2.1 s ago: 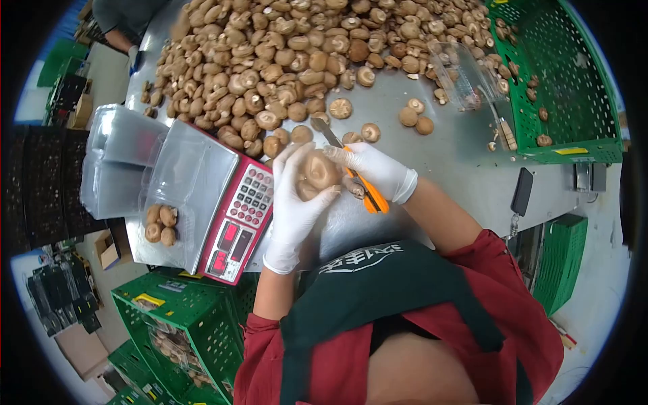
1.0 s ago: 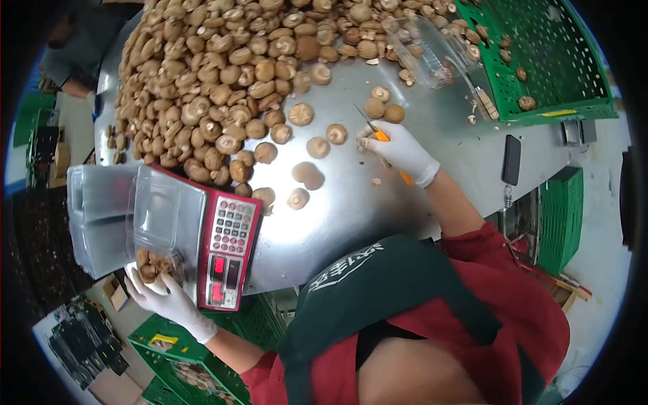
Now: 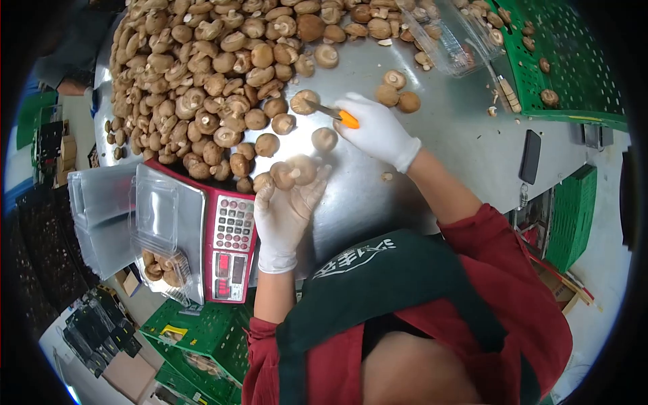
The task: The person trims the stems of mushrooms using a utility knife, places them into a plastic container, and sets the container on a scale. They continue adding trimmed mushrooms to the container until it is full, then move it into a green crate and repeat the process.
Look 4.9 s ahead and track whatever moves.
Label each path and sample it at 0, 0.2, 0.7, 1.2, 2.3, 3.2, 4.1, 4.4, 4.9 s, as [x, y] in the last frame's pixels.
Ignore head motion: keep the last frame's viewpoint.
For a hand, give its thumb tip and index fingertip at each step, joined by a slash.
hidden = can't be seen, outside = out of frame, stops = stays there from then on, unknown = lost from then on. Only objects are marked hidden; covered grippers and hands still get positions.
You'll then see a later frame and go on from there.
orange utility knife: [346, 119] [330, 131] [375, 134] [385, 130] [413, 82] [367, 79] [398, 83] [448, 118] [447, 129]
pair of brown mushrooms: [294, 172] [278, 179] [180, 261] [152, 263] stops
large brown mushroom: hidden hidden hidden hidden hidden hidden [379, 73] [395, 55] [395, 55]
round brown mushroom: hidden hidden hidden hidden hidden hidden hidden [323, 144] [358, 120]
left hand: [269, 183]/[292, 162] [248, 190]/[276, 164] [209, 261]/[160, 251] [155, 265]/[134, 255] [321, 139]/[312, 103] [326, 179]/[291, 151] [327, 155]/[316, 122] [336, 147]/[325, 113] [340, 121]/[353, 106]
right hand: [338, 125]/[332, 111] [326, 136]/[321, 124] [364, 137]/[360, 121] [372, 133]/[370, 115] [400, 86]/[387, 72] [368, 82]/[348, 64] [400, 88]/[372, 61] [448, 125]/[432, 95] [442, 132]/[430, 108]

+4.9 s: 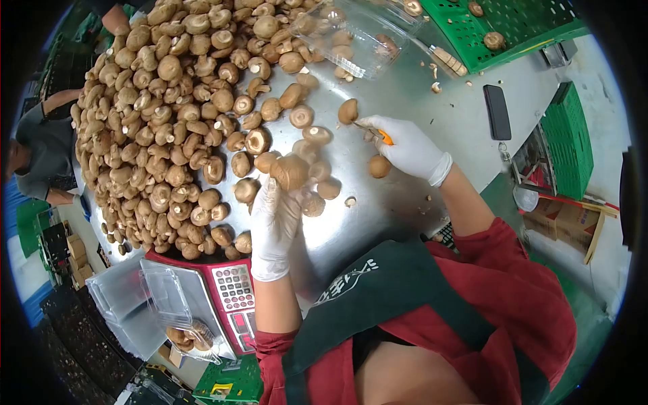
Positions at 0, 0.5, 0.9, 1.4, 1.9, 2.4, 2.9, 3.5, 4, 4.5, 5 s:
orange utility knife: [385, 137] [354, 180] [412, 137] [395, 138] [394, 148] [319, 244] [318, 223] [339, 163] [286, 239] [245, 275] [243, 315]
large brown mushroom: [293, 96] [293, 96] [297, 91] [318, 100] [296, 153] [258, 230] [171, 347] [186, 360] stops
round brown mushroom: [290, 172] [327, 176] [388, 130] [373, 133] [364, 142] [289, 240] [176, 356] [175, 372] [171, 355] [181, 347] [181, 347]
left hand: [271, 182]/[282, 160] [314, 181]/[318, 161] [282, 107]/[296, 78] [309, 117]/[310, 81] [292, 177]/[289, 131] [295, 242]/[277, 217] [189, 361]/[168, 347] [171, 364]/[160, 365] [169, 356]/[167, 353] [174, 373]/[172, 367] [172, 373]/[169, 367]
right hand: [381, 142]/[361, 123] [337, 192]/[326, 155] [388, 143]/[389, 114] [372, 147]/[371, 121] [366, 161]/[362, 125] [310, 256]/[283, 239] [308, 229]/[277, 216] [330, 168]/[312, 155] [283, 240]/[260, 238] [243, 280]/[228, 278] [242, 327]/[239, 322]

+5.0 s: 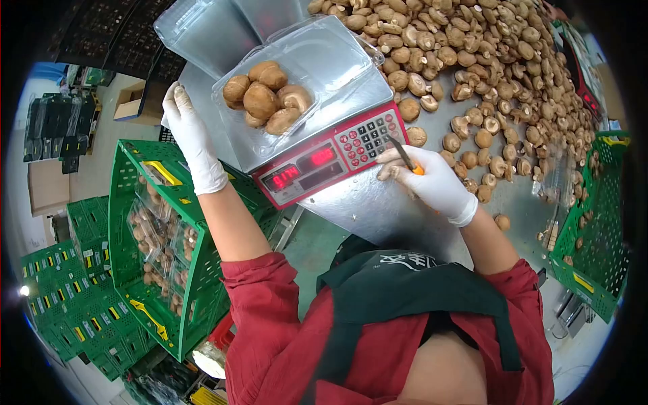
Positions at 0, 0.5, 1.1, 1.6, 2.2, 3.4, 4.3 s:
orange utility knife: [416, 169] [403, 143] [437, 132] [431, 132] [414, 100] [423, 144] [513, 214]
clear plastic clamshell container: [283, 89] [327, 93] [339, 90] [329, 91] [327, 79] [333, 77] [139, 267]
large brown mushroom: [260, 100] [336, 91] [368, 79] [355, 79] [344, 72] hidden hidden
round brown mushroom: [237, 89] [290, 92] hidden hidden hidden hidden hidden
left hand: [178, 89]/[177, 84] [262, 87]/[265, 82] [275, 72]/[289, 36] [263, 104]/[245, 74] [285, 109]/[271, 79] [282, 63]/[284, 66] [130, 287]/[137, 282]
right hand: [391, 171]/[380, 163] [372, 132]/[374, 130] [426, 85]/[405, 99] [414, 88]/[395, 94] [391, 96]/[391, 86] [400, 98]/[384, 108] [524, 168]/[512, 147]

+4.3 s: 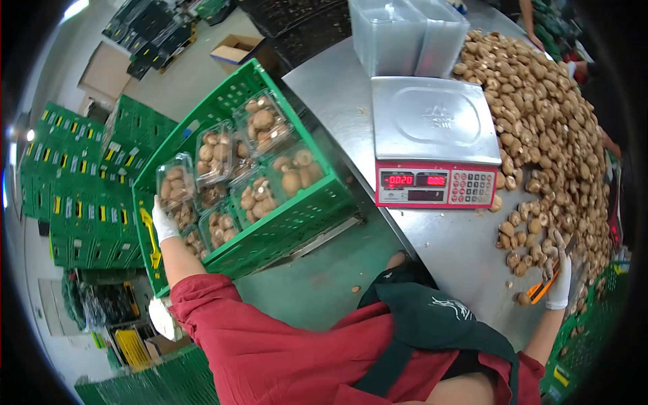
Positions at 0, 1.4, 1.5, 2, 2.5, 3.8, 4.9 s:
orange utility knife: [545, 281] [547, 276] [550, 259] [542, 208] [550, 312] [535, 280] [542, 285]
clear plastic clamshell container: hidden outside outside [452, 115] stops
brown mushroom: hidden hidden hidden hidden [532, 208] [547, 251] [530, 251]
left hand: [156, 195]/[164, 196] outside outside [481, 155]/[488, 132] [529, 214]/[541, 203] [546, 262]/[550, 240] [524, 259]/[537, 247]
right hand: [563, 246]/[557, 232] [546, 265]/[544, 256] [548, 249]/[548, 240] [538, 196]/[539, 188] [548, 299]/[551, 296] [533, 280]/[546, 263] [543, 279]/[550, 270]

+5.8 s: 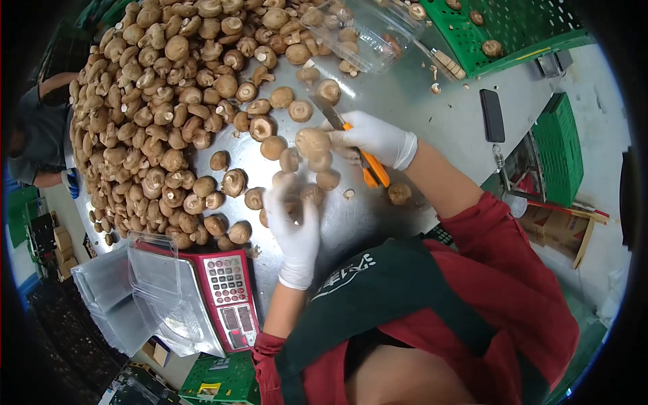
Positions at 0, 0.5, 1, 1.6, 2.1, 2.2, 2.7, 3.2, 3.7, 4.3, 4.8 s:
orange utility knife: [354, 142] [363, 148] [305, 93] [323, 143] [311, 98] [289, 102] [318, 142] [376, 140] [298, 181] [373, 129] [368, 138]
small bunch of brown mushrooms: [292, 208] [304, 206] [263, 174] [276, 188] [286, 191] [285, 190] [259, 171] [211, 261] [170, 319] stops
left hand: [306, 199]/[292, 179] [305, 215]/[302, 196] [274, 170]/[269, 147] [252, 170]/[280, 174] [284, 188]/[289, 179] [281, 187]/[285, 175] [272, 184]/[253, 159] [223, 258]/[202, 242] [169, 311]/[156, 306] [306, 215]/[263, 189] [306, 191]/[290, 169]
right hand: [323, 136]/[321, 146] [339, 160]/[339, 161] [301, 99]/[290, 84] [302, 160]/[292, 142] [301, 111]/[289, 95] [289, 101]/[273, 86] [277, 124]/[288, 147] [367, 143]/[360, 127] [292, 187]/[279, 178] [370, 129]/[346, 115] [363, 141]/[346, 126]

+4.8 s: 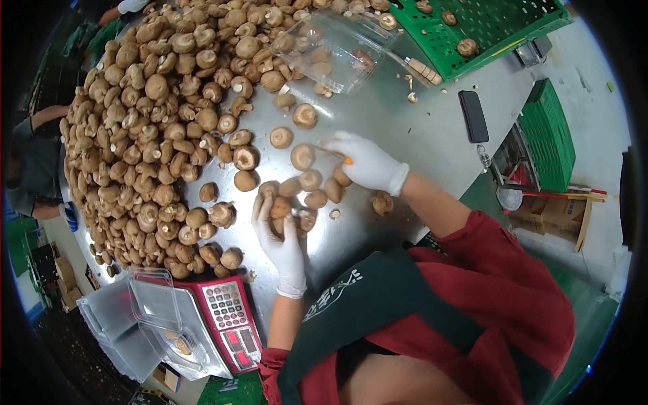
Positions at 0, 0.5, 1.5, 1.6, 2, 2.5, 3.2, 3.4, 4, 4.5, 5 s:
orange utility knife: [346, 159] [343, 136] [331, 106] [320, 103] [309, 112] [343, 91] [318, 134] [325, 153] [346, 131] [298, 102] [310, 168]
clear plastic container with scraps: [332, 51] [332, 51] [335, 52] [337, 52] [331, 39] [354, 26] [348, 33] stops
handful of brown mushrooms: hidden [276, 191] [261, 181] [261, 181] [261, 187] [227, 123] [284, 157] [288, 185] [269, 218] [250, 199] [262, 183]
left hand: [290, 216]/[273, 197] [287, 196]/[273, 171] [238, 185]/[255, 165] [239, 185]/[257, 165] [238, 188]/[255, 168] [238, 115]/[240, 106] [276, 135]/[282, 126] [272, 165]/[287, 156] [242, 213]/[268, 193] [246, 203]/[240, 176] [277, 190]/[260, 164]
right hand: [342, 162]/[323, 149] [327, 142]/[294, 125] [331, 108]/[306, 90] [320, 106]/[295, 90] [295, 117]/[284, 113] [345, 92]/[322, 68] [298, 147]/[289, 114] [295, 167]/[291, 153] [337, 138]/[327, 124] [271, 106]/[277, 109] [265, 152]/[276, 173]

